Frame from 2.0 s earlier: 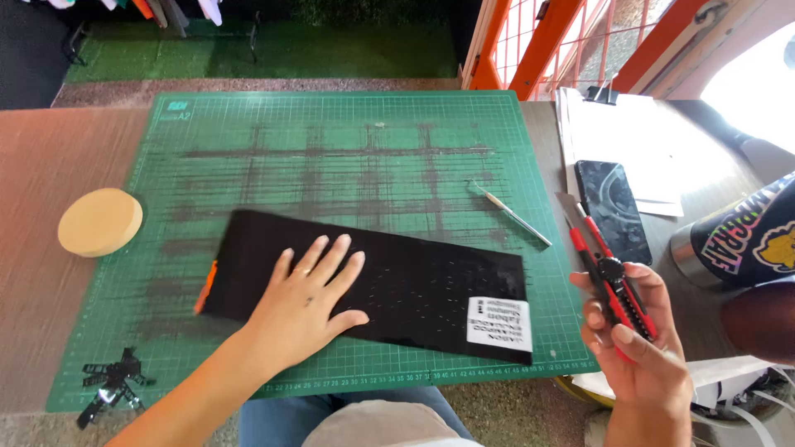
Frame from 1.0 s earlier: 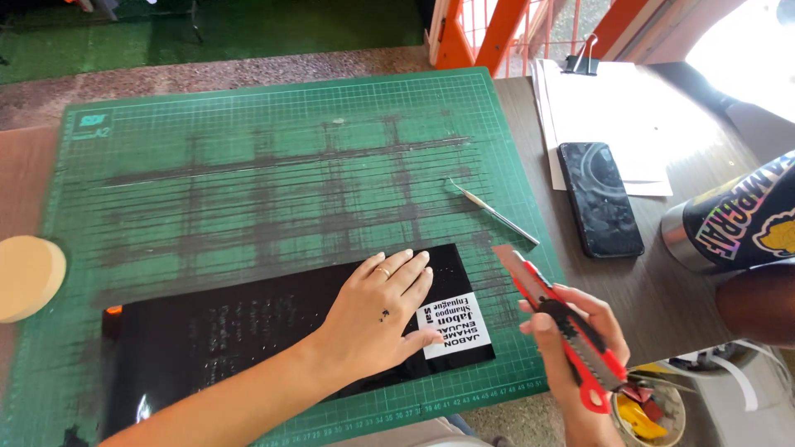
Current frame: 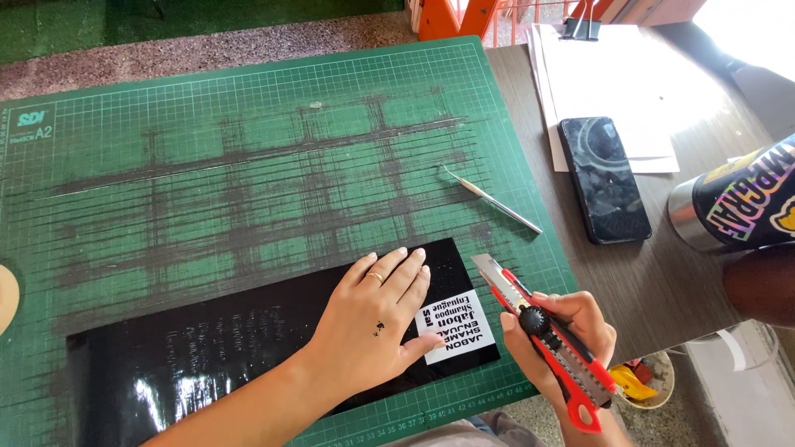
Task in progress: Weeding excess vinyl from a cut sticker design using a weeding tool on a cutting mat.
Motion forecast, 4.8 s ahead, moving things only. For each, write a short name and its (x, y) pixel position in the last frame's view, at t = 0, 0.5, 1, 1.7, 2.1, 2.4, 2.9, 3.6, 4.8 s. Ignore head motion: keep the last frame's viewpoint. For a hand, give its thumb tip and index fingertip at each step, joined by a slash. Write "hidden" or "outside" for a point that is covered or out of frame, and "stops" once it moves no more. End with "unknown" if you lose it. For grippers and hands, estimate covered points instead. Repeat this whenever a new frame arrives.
red and black utility knife: (544, 338) (539, 339) (531, 335) (526, 335) (543, 353) (539, 330) (502, 316) (493, 320) (485, 334)
left hand: (442, 344)/(427, 272) (444, 341)/(422, 264) (444, 341)/(418, 265) (442, 341)/(418, 265) (441, 340)/(418, 263) (446, 339)/(420, 263) stops
right hand: (506, 317)/(539, 308) (502, 319)/(535, 309) (495, 318)/(524, 299) (493, 317)/(512, 290) (505, 323)/(530, 305) (500, 304)/(531, 290) (468, 311)/(492, 282) (469, 320)/(472, 289) (462, 333)/(478, 303)

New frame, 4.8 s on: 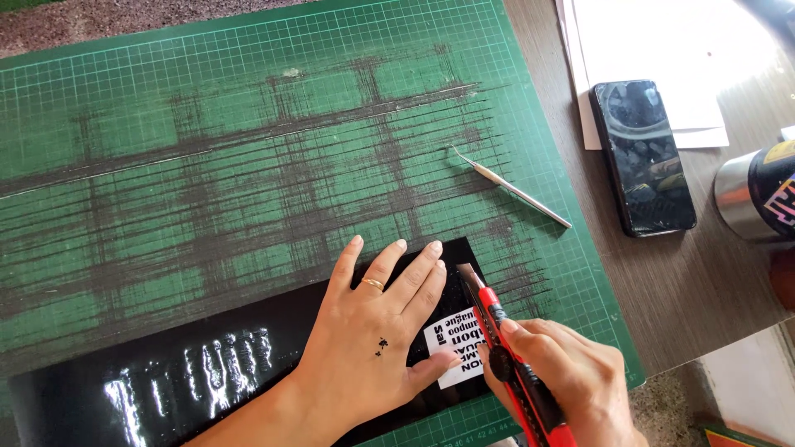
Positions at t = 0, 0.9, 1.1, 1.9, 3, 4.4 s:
red and black utility knife: (513, 366) (489, 372) (489, 375) (506, 376) (513, 384) (639, 348)
right hand: (483, 360)/(505, 331) (451, 355)/(493, 358) (452, 359)/(494, 353) (481, 362)/(507, 344) (511, 398)/(514, 366) (596, 317)/(615, 311)

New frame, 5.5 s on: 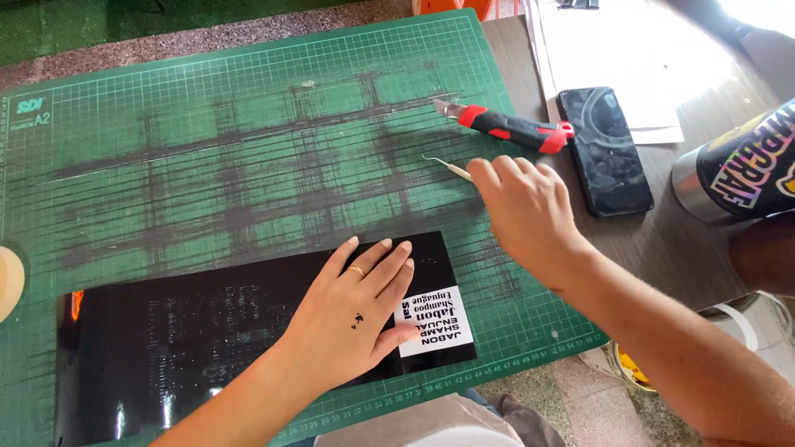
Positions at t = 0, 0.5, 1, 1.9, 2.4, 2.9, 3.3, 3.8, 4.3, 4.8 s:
metal weeding pick: (478, 183) (499, 232) (512, 272) (501, 271) (501, 271) (507, 255) (519, 253) (506, 252) (489, 273) (502, 277)
left hand: (419, 330)/(408, 267) (415, 330)/(410, 267) (426, 302)/(416, 262) (427, 296)/(419, 260) (426, 294)/(421, 257) (426, 294)/(421, 258) (425, 292)/(424, 256) (424, 294)/(424, 252) stops
right hand: (505, 191)/(486, 184) (533, 264)/(503, 251) (498, 290)/(497, 263) (456, 253)/(472, 259) (449, 257)/(469, 265) (454, 249)/(478, 251) (466, 245)/(489, 245) (457, 233)/(463, 227) (457, 260)/(463, 266) (472, 267)/(479, 271)

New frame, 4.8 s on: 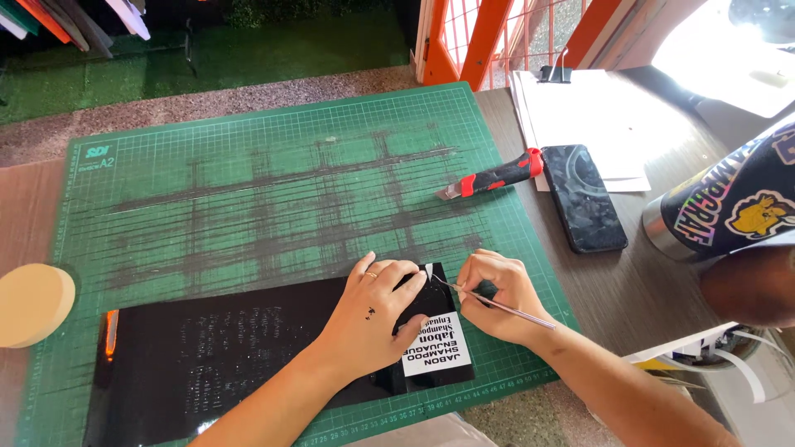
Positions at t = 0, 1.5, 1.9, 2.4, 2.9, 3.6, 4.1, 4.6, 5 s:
metal weeding pick: (493, 303) (486, 318) (488, 329) (493, 341) (496, 350) (500, 362) (506, 369) (508, 376) (548, 360)
small black vinyl strip: (436, 278) (442, 288) (445, 291) (447, 300) (449, 305) (454, 312) (457, 316) (459, 320) (485, 325)
left hand: (424, 318)/(423, 278) (418, 320)/(423, 275) (419, 319)/(422, 283) (425, 316)/(422, 283) (424, 318)/(430, 296) stops
right hand: (467, 294)/(473, 296) (464, 289)/(463, 304) (470, 296)/(466, 314) (470, 309)/(473, 326) (478, 314)/(479, 335) (488, 326)/(483, 344) (494, 338)/(483, 346) (491, 343)/(487, 356) (506, 329)/(528, 334)

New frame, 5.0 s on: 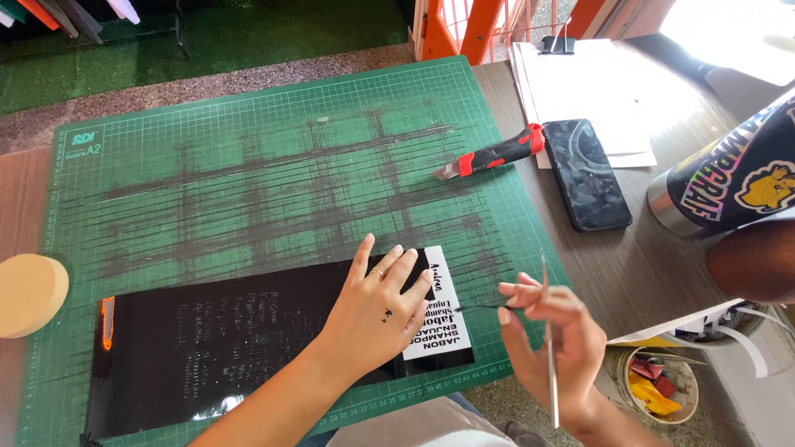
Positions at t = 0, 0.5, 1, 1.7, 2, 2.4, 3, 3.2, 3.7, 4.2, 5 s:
black vinyl sheet: (282, 335) (282, 335) (282, 335) (282, 335) (282, 335) (282, 335) (282, 335) (282, 335) (282, 313) (276, 320) (276, 320)
metal weeding pick: (549, 340) (433, 303) (457, 297) (426, 297) (491, 311) (428, 329) (426, 325) (442, 327) (469, 321) (420, 390) (496, 345)
small black vinyl strip: (484, 307) (398, 317) (423, 291) (395, 301) (406, 292) (368, 325) (365, 322) (377, 315) (396, 274) (244, 358) outside
left hand: (423, 300)/(428, 276) (400, 314)/(415, 302) (423, 313)/(427, 282) (420, 321)/(421, 291) (426, 310)/(431, 278) (424, 322)/(428, 278) (418, 323)/(409, 316) (423, 313)/(420, 297) (413, 306)/(415, 307) (321, 386)/(332, 386) (81, 439)/(38, 442)
right hand: (506, 310)/(528, 314) (382, 332)/(411, 288) (407, 294)/(435, 276) (395, 296)/(409, 285) (438, 301)/(457, 277) (396, 316)/(413, 309) (409, 299)/(408, 311) (399, 309)/(429, 305) (422, 298)/(448, 287) (377, 385)/(394, 380) (457, 320)/(481, 323)

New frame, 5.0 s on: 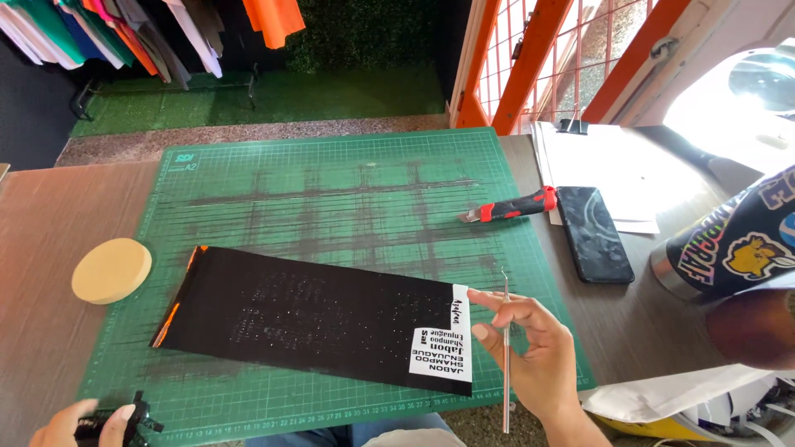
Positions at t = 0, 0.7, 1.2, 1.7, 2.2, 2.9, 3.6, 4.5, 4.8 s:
metal weeding pick: (507, 351) (527, 350) (474, 345) (553, 334) (509, 358) (516, 354) (505, 351) (512, 350) (506, 352)
left hand: (127, 407)/(93, 402) (296, 324)/(315, 323) (425, 341)/(420, 288) (424, 344)/(425, 291) (448, 342)/(449, 300) (458, 338)/(459, 296) stops
right hand: (475, 327)/(496, 331) (504, 315)/(479, 315) (451, 330)/(450, 315) (540, 298)/(504, 291) (484, 332)/(488, 338) (493, 325)/(498, 331) (485, 325)/(490, 345) (491, 320)/(489, 335) (485, 327)/(490, 346)

